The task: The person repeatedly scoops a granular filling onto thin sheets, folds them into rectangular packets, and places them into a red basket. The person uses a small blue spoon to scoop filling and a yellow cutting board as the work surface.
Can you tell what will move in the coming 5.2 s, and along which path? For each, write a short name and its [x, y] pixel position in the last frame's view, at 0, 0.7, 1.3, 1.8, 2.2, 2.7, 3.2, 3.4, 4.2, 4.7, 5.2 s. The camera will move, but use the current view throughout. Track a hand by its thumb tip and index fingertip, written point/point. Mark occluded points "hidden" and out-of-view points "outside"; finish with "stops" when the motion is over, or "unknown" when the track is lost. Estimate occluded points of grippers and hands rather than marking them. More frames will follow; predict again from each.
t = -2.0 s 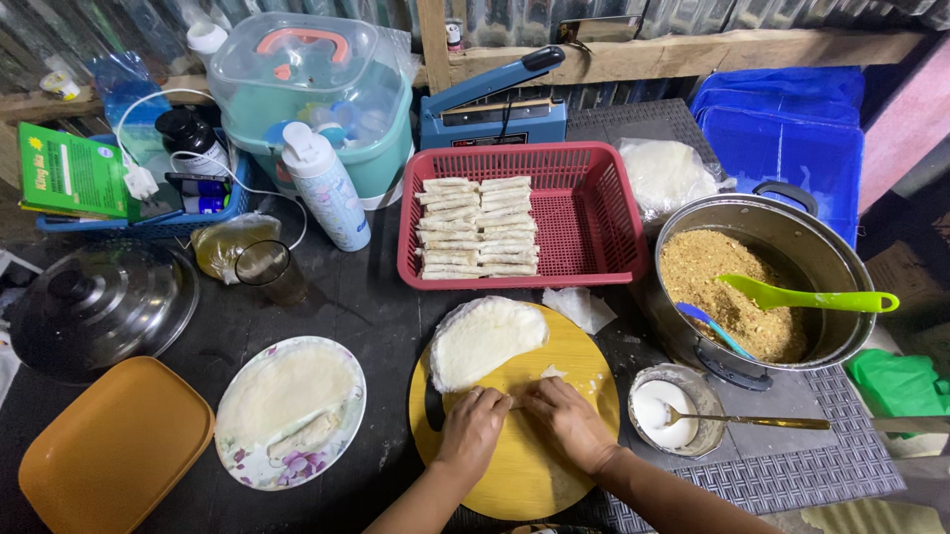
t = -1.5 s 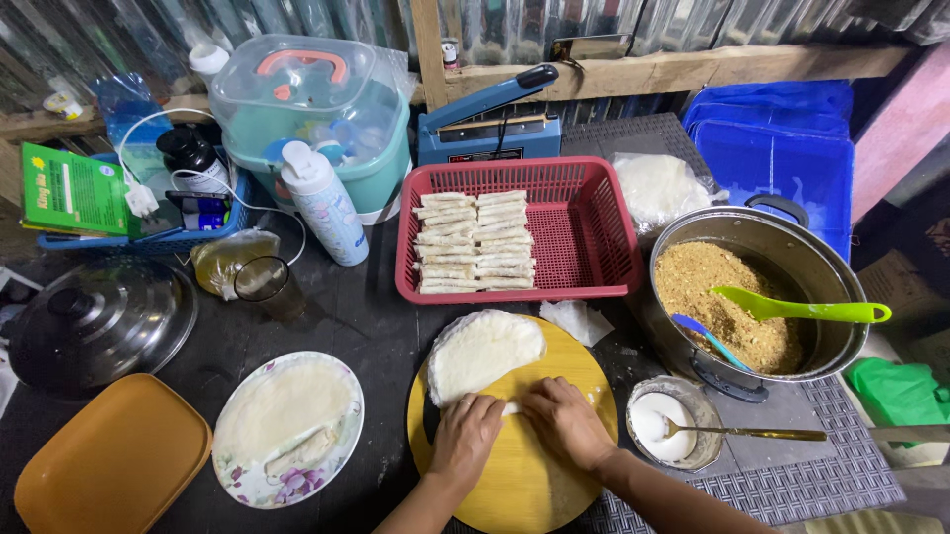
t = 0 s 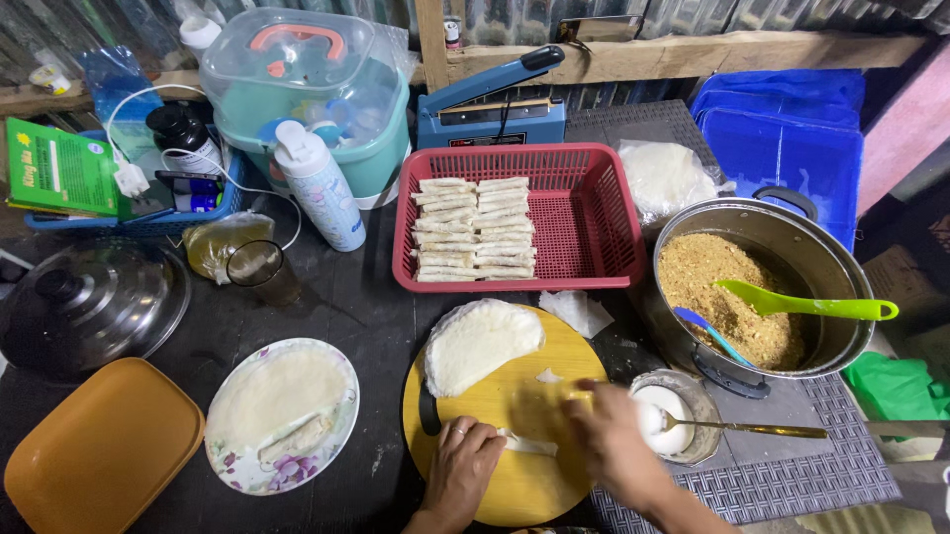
rolled white wrapper packet: [522, 442] [519, 444] [518, 439] [521, 432] [526, 437] [511, 396] [513, 201] [504, 180] stops
thin white wrapper sheet: [481, 343] [481, 343] [481, 343] [481, 343] [481, 343] [481, 343] [481, 343] [481, 343] [489, 334] [487, 344] [526, 395]
left hand: [498, 450]/[499, 438] [497, 454]/[503, 443] [496, 434]/[505, 430] [503, 443]/[512, 423] [505, 435]/[508, 413] [504, 401]/[502, 388] [451, 310]/[444, 296] [440, 330]/[435, 318] [456, 330]/[451, 328] [464, 336]/[472, 328] [484, 393]/[504, 368]
right hand: [580, 436]/[566, 405] [544, 446]/[523, 431] [554, 454]/[541, 433] [542, 448]/[529, 423] [544, 428]/[538, 426] [533, 408]/[527, 389] [526, 206]/[531, 205] [513, 185]/[515, 178] [520, 284]/[516, 265] [518, 339]/[516, 320] [584, 361]/[579, 344]

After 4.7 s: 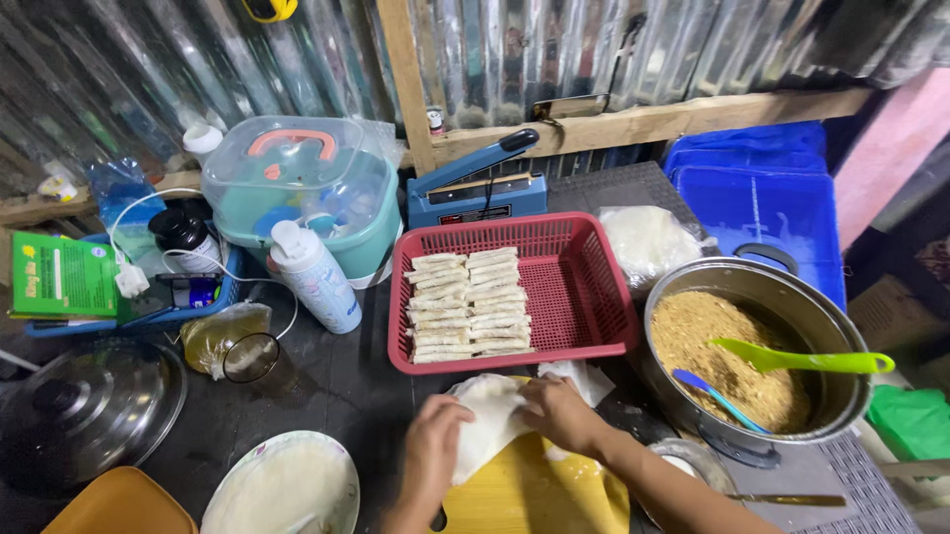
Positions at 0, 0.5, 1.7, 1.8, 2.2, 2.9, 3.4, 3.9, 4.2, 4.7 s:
thin white wrapper sheet: [487, 423] [534, 477] [537, 527] [537, 528] [536, 523] [534, 523] [535, 521] [535, 521] [535, 522] [535, 529]
small blue spoon: [717, 398] [717, 398] [722, 391] [726, 390] [737, 380] [722, 378] [720, 389] [710, 384] [712, 388] [725, 378]
left hand: [462, 422]/[469, 413] [488, 479]/[506, 448] [496, 524]/[508, 496] [498, 529]/[506, 493] outside/[507, 497] [498, 525]/[505, 502] [494, 516]/[505, 502] [496, 517]/[508, 500] [497, 519]/[507, 500] outside/[498, 531]
right hand: [518, 418]/[513, 398] [587, 440]/[580, 420] [730, 387]/[732, 383] [729, 387]/[736, 387] [747, 380]/[756, 379] [744, 376]/[749, 381] [744, 375]/[749, 384] [731, 378]/[740, 390] [730, 381]/[736, 383] [742, 380]/[745, 383]

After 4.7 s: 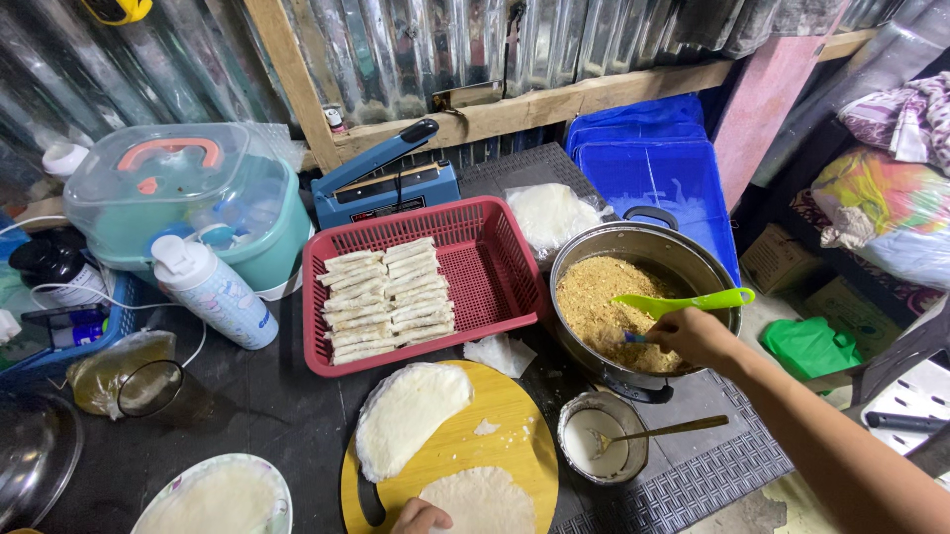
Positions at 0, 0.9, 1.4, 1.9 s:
small blue spoon: [637, 338] [642, 342] [550, 410] [484, 519]
left hand: [444, 522]/[449, 518] outside outside outside
right hand: [649, 338]/[653, 340] [647, 342]/[656, 341] [582, 407]/[577, 401] outside/[498, 511]

